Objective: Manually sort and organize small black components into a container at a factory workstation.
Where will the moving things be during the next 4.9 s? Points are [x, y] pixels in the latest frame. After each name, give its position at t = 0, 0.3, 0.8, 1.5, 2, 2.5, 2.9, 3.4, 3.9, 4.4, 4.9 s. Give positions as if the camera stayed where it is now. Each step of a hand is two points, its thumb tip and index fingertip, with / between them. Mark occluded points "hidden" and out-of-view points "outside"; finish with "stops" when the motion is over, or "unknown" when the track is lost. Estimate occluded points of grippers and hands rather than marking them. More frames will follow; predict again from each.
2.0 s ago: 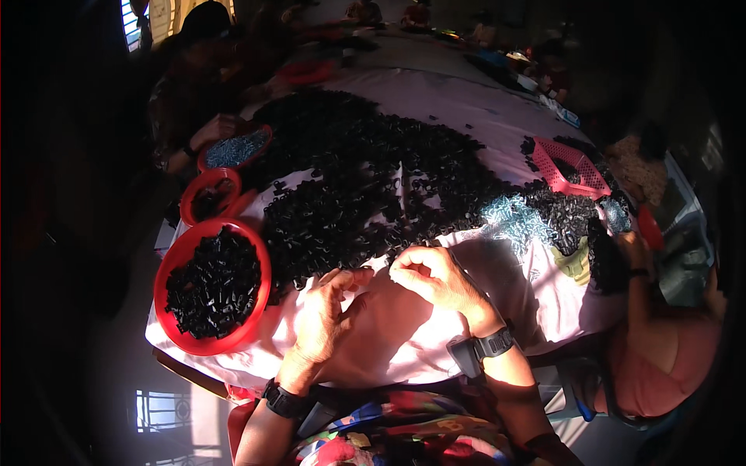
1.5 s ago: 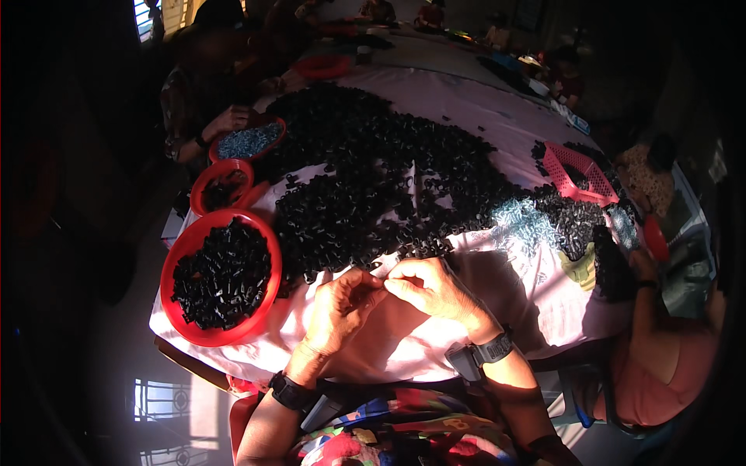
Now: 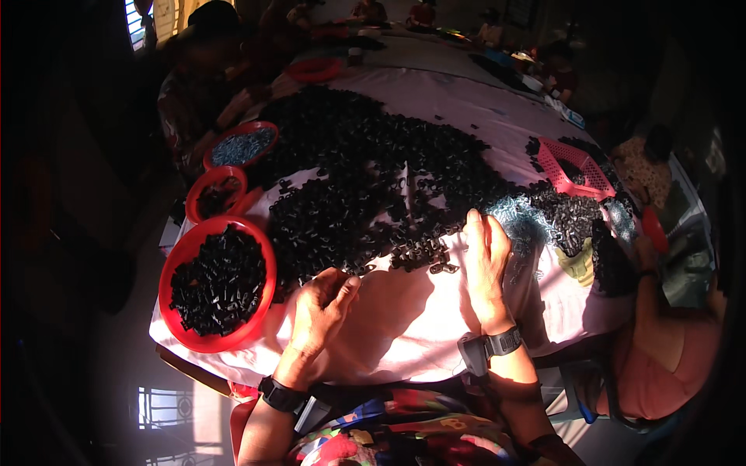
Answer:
small black plastic component: hidden hidden hidden [357, 271] [373, 280] [375, 283] [374, 283] [368, 289] stops
small black plastic component: hidden hidden hidden hidden hidden hidden [398, 259] [394, 271] [394, 271] [381, 272] [391, 271]
left hand: [356, 280]/[356, 290] [367, 281]/[371, 295] [362, 290]/[360, 268] [355, 280]/[354, 272] [368, 283]/[371, 276] [366, 284]/[373, 284] stops
right hand: [466, 215]/[467, 240] [377, 295]/[379, 279] [390, 272]/[389, 268] [386, 277]/[386, 271] [386, 278]/[382, 270] [390, 281]/[380, 273] [409, 264]/[398, 250] [412, 280]/[402, 264] [410, 282]/[398, 265] [391, 270]/[384, 256] [383, 273]/[380, 266]

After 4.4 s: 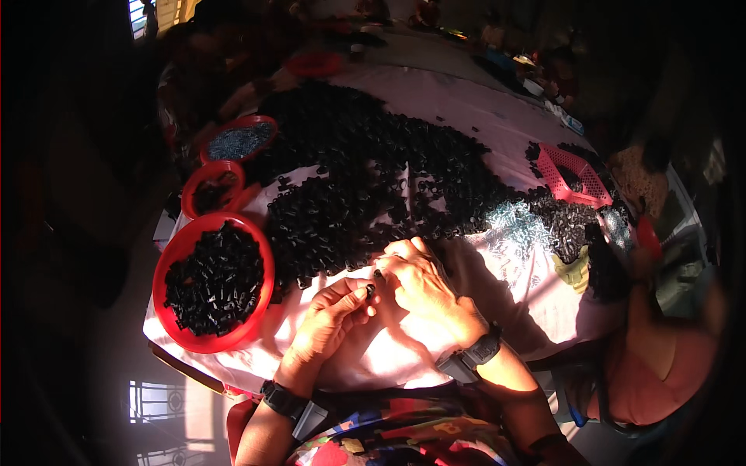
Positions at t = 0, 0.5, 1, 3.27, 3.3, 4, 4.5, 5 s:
right hand: [388, 272]/[382, 258] [381, 274]/[377, 267] [378, 284]/[372, 274] [378, 287]/[379, 283] [378, 287]/[378, 283] [376, 286]/[374, 279] [374, 298]/[364, 276] [369, 301]/[359, 273]

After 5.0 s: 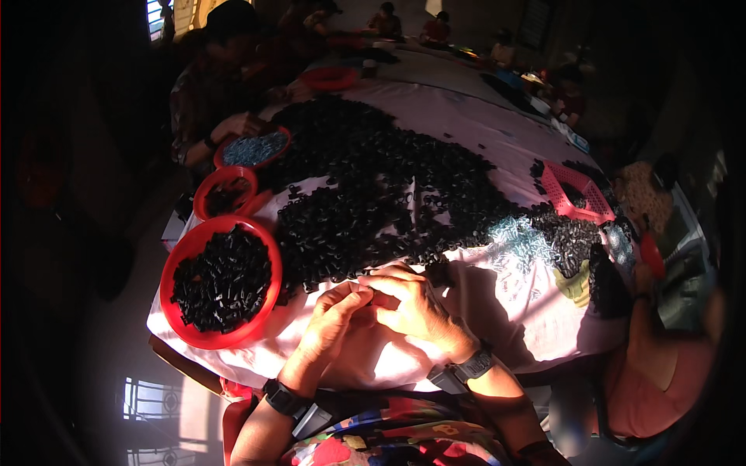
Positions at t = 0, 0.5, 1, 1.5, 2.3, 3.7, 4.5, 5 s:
left hand: [362, 292]/[369, 292] [362, 295]/[383, 297] [360, 288]/[380, 288] [369, 292]/[388, 296] [362, 293]/[385, 290] [342, 293]/[350, 292] [367, 346]/[361, 341] [356, 319]/[354, 315]
right hand: [372, 308]/[365, 280] [376, 303]/[371, 281] [377, 296]/[374, 275] [379, 301]/[371, 272] [376, 303]/[368, 278] [425, 254]/[422, 249] [472, 253]/[471, 259] [469, 261]/[469, 263]

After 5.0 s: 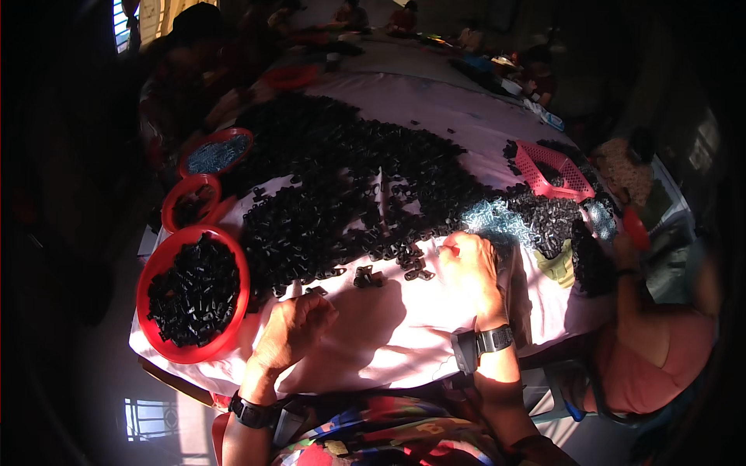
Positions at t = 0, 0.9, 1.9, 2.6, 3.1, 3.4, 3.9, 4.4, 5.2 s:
small black plastic component: hidden hidden hidden hidden [313, 292] [303, 292] [324, 295] [347, 297] [348, 294]
tiny silver metal pin: hidden [446, 254] [359, 296] [359, 288] [358, 283] [359, 286] [355, 289] stops
left hand: [333, 319]/[331, 315] [313, 305]/[312, 290] [357, 306]/[355, 298] [338, 289]/[338, 310] [309, 277]/[304, 274] [307, 296]/[307, 282] [331, 285]/[346, 288] [339, 295]/[356, 297] [342, 299]/[355, 290]
right hand: [447, 249]/[447, 251] [449, 254]/[448, 251] [365, 299]/[364, 298] [361, 308]/[359, 300] [363, 288]/[366, 287] [364, 287]/[367, 284] [359, 292]/[361, 287] [358, 296]/[359, 289] [362, 288]/[357, 281]

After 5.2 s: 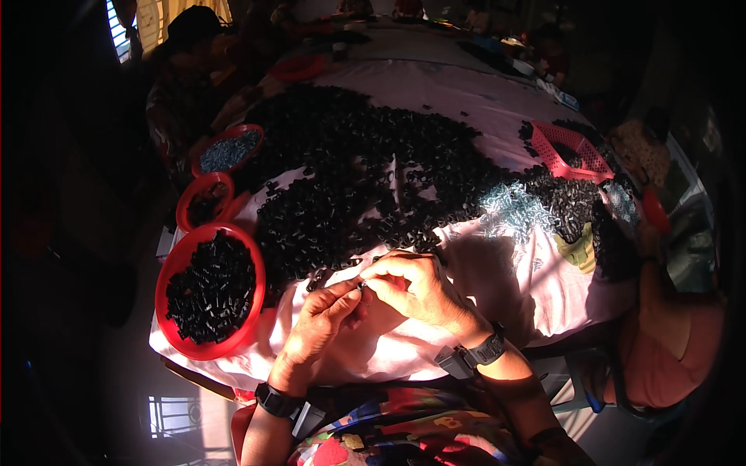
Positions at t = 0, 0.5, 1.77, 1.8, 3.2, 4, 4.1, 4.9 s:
left hand: [355, 291]/[368, 282] [356, 289]/[366, 278] [357, 291]/[360, 283] [358, 292]/[360, 284] [362, 299]/[360, 293] stops
right hand: [373, 280]/[368, 273] [370, 284]/[365, 276] [376, 277]/[367, 268] [375, 278]/[366, 268] [371, 290]/[370, 286] stops

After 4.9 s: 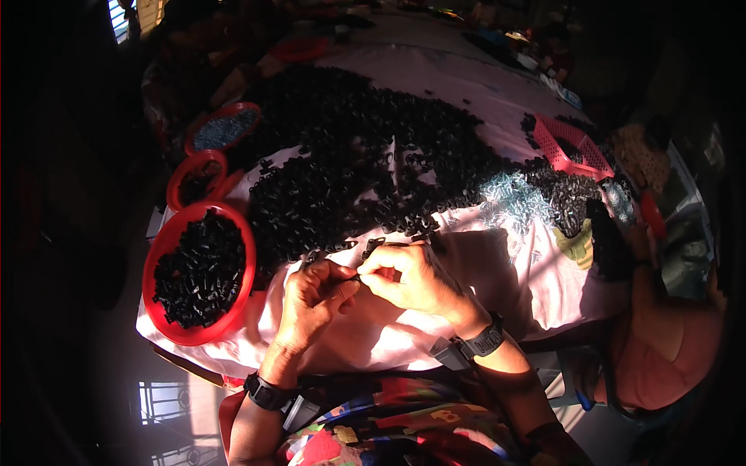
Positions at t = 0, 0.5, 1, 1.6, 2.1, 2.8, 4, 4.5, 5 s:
left hand: [356, 285]/[353, 279] [351, 272]/[351, 271] [347, 273]/[353, 269] [344, 270]/[357, 268] [346, 268]/[366, 278] [355, 266]/[379, 276] [308, 255]/[313, 257] [349, 321]/[347, 312] [349, 316]/[349, 307]
right hand: [366, 274]/[366, 271] [363, 282]/[355, 262] [359, 288]/[345, 263] [360, 282]/[350, 257] [360, 279]/[356, 257] [370, 276]/[360, 250] [431, 218]/[428, 220] [419, 227]/[416, 224] [383, 262]/[386, 257]

